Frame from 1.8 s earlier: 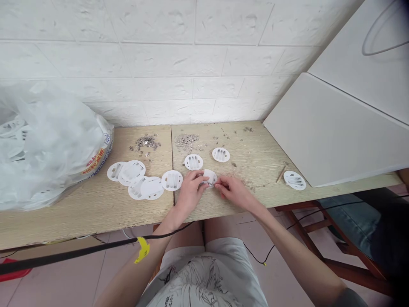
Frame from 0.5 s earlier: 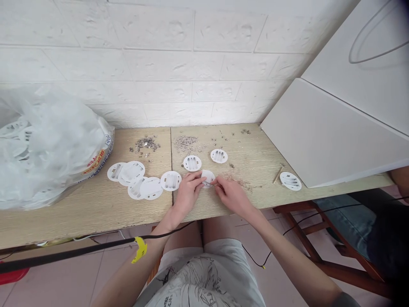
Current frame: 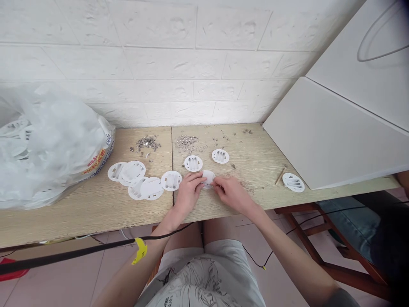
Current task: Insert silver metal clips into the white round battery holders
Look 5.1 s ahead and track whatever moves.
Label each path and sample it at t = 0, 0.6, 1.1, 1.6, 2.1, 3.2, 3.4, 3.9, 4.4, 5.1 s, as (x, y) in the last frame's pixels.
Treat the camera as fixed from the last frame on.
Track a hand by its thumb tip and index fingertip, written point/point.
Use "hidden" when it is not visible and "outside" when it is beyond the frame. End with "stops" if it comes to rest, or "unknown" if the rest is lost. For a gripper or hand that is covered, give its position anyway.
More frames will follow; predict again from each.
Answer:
white round battery holder: (207, 178) (208, 179) (209, 179) (208, 178) (208, 178) (212, 186) (212, 185) (213, 183) (218, 181) (213, 168)
small thin screwdriver: (212, 185) (214, 185) (216, 185) (214, 183) (214, 185) (219, 177) (221, 176) (223, 173) (233, 175) (226, 177)
left hand: (203, 183)/(208, 179) (203, 183)/(210, 181) (204, 183)/(208, 180) (202, 183)/(205, 185) (201, 183)/(205, 186) (207, 178)/(209, 180) (207, 178)/(210, 181) (209, 177)/(208, 176) (213, 179)/(212, 176) (207, 177)/(213, 168)
right hand: (217, 185)/(214, 190) (216, 189)/(208, 189) (215, 189)/(215, 183) (212, 185)/(211, 185) (212, 185)/(209, 186) (218, 176)/(217, 180) (217, 176)/(217, 181) (219, 174)/(215, 174) (228, 175)/(223, 173) (226, 178)/(221, 176)

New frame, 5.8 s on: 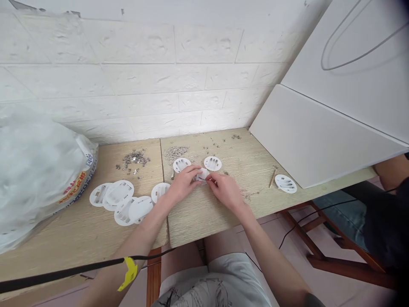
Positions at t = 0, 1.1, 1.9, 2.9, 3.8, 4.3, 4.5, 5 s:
white round battery holder: (286, 183) (286, 183) (286, 183) (286, 183) (286, 183) (286, 183) (286, 183) (276, 186)
small thin screwdriver: (207, 181) (207, 185) (211, 182) (209, 184) (209, 185) (233, 187) (282, 199) (284, 185)
left hand: (201, 181)/(205, 173) (199, 182)/(205, 178) (202, 182)/(203, 177) (202, 182)/(204, 178) (202, 182)/(204, 181) (204, 184)/(207, 175) (194, 188)/(198, 171) (174, 207)/(178, 190)
right hand: (211, 181)/(207, 181) (211, 185)/(208, 188) (213, 183)/(214, 188) (212, 184)/(212, 190) (213, 187)/(211, 191) (232, 189)/(229, 186) (277, 197)/(278, 191) (281, 183)/(280, 180)

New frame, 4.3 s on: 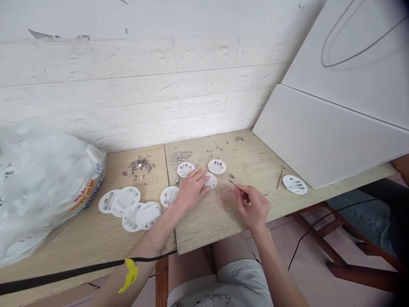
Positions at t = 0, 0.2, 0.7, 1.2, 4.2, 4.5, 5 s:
white round battery holder: (295, 184) (295, 184) (286, 187) (282, 192) hidden (229, 153) (230, 153)
white round battery holder: (170, 197) (170, 197) (170, 197) (172, 197) (179, 209) (181, 198) (195, 159)
small thin screwdriver: (239, 189) (291, 201) (293, 186) (292, 185) hidden (241, 150) (240, 148)
left hand: (209, 187)/(212, 179) (199, 192)/(202, 175) (180, 212)/(183, 194) (180, 211)/(184, 196) (185, 219)/(183, 193) (186, 206)/(183, 182) (201, 167)/(194, 144)
right hand: (238, 191)/(235, 188) (285, 199)/(286, 192) (290, 184)/(288, 181) (285, 187)/(285, 189) unknown

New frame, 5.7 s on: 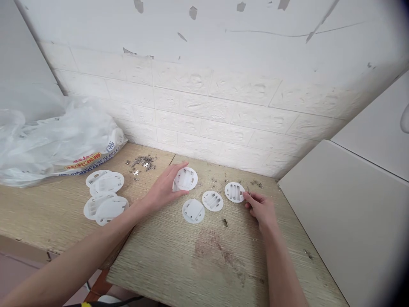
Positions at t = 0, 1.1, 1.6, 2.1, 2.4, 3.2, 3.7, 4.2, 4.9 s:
white round battery holder: (193, 211) (193, 211) (193, 211) (195, 213) (206, 197) (202, 199) (198, 196) (197, 195) (200, 201)
white round battery holder: (185, 180) (139, 192) stops
small thin screwdriver: (249, 194) (252, 194) (251, 195) (251, 194) (250, 192) (246, 193) (246, 193) (248, 195) (221, 202)
left hand: (188, 191)/(188, 164) (141, 198)/(145, 184) (158, 201)/(165, 185) (196, 222)/(207, 208) (205, 193)/(213, 194) (200, 189)/(207, 194) (195, 209)/(198, 184) (193, 206)/(198, 181) (187, 212)/(204, 185)
right hand: (242, 191)/(242, 194) (247, 194)/(246, 194) (246, 194)/(245, 195) (245, 194)/(244, 195) (244, 193)/(244, 194) (239, 192)/(239, 192) (239, 193)/(239, 193) (241, 194)/(240, 195) (218, 199)/(214, 198)

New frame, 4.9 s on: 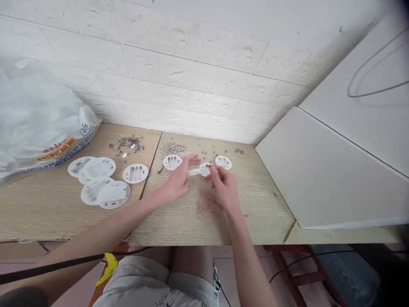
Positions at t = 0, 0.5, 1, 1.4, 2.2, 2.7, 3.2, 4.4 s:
white round battery holder: (196, 171) (195, 181) (189, 183) (190, 184) (190, 183) (190, 184) (188, 179) (186, 189)
small thin screwdriver: (215, 169) (208, 182) (200, 187) (194, 190) (192, 192) (195, 192) (197, 182) (199, 178)
left hand: (187, 183)/(199, 157) (188, 192)/(198, 171) (189, 193)/(195, 176) (186, 189)/(196, 183) (187, 188)/(193, 188) (186, 190)/(194, 185) (187, 179)/(187, 180) (184, 179)/(178, 187)
right hand: (213, 167)/(208, 167) (199, 182)/(202, 176) unknown

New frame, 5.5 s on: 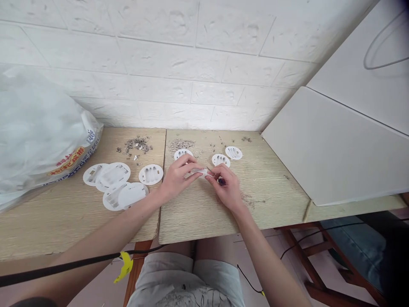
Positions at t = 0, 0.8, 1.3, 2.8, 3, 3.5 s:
white round battery holder: (201, 171) (202, 177) (202, 176) (199, 180) (200, 179) (206, 171)
small thin screwdriver: (216, 177) (215, 177) (214, 177) (213, 167) (214, 166) (214, 170)
left hand: (201, 173)/(204, 168) (201, 173)/(207, 170) (201, 172)/(205, 168) (195, 169)/(196, 174) (197, 166)/(197, 170) (202, 167)/(202, 162)
right hand: (209, 175)/(210, 178) (208, 175)/(208, 176) (208, 176)/(206, 174) (202, 171)/(203, 174) (204, 168)/(203, 171) (208, 165)/(206, 168)

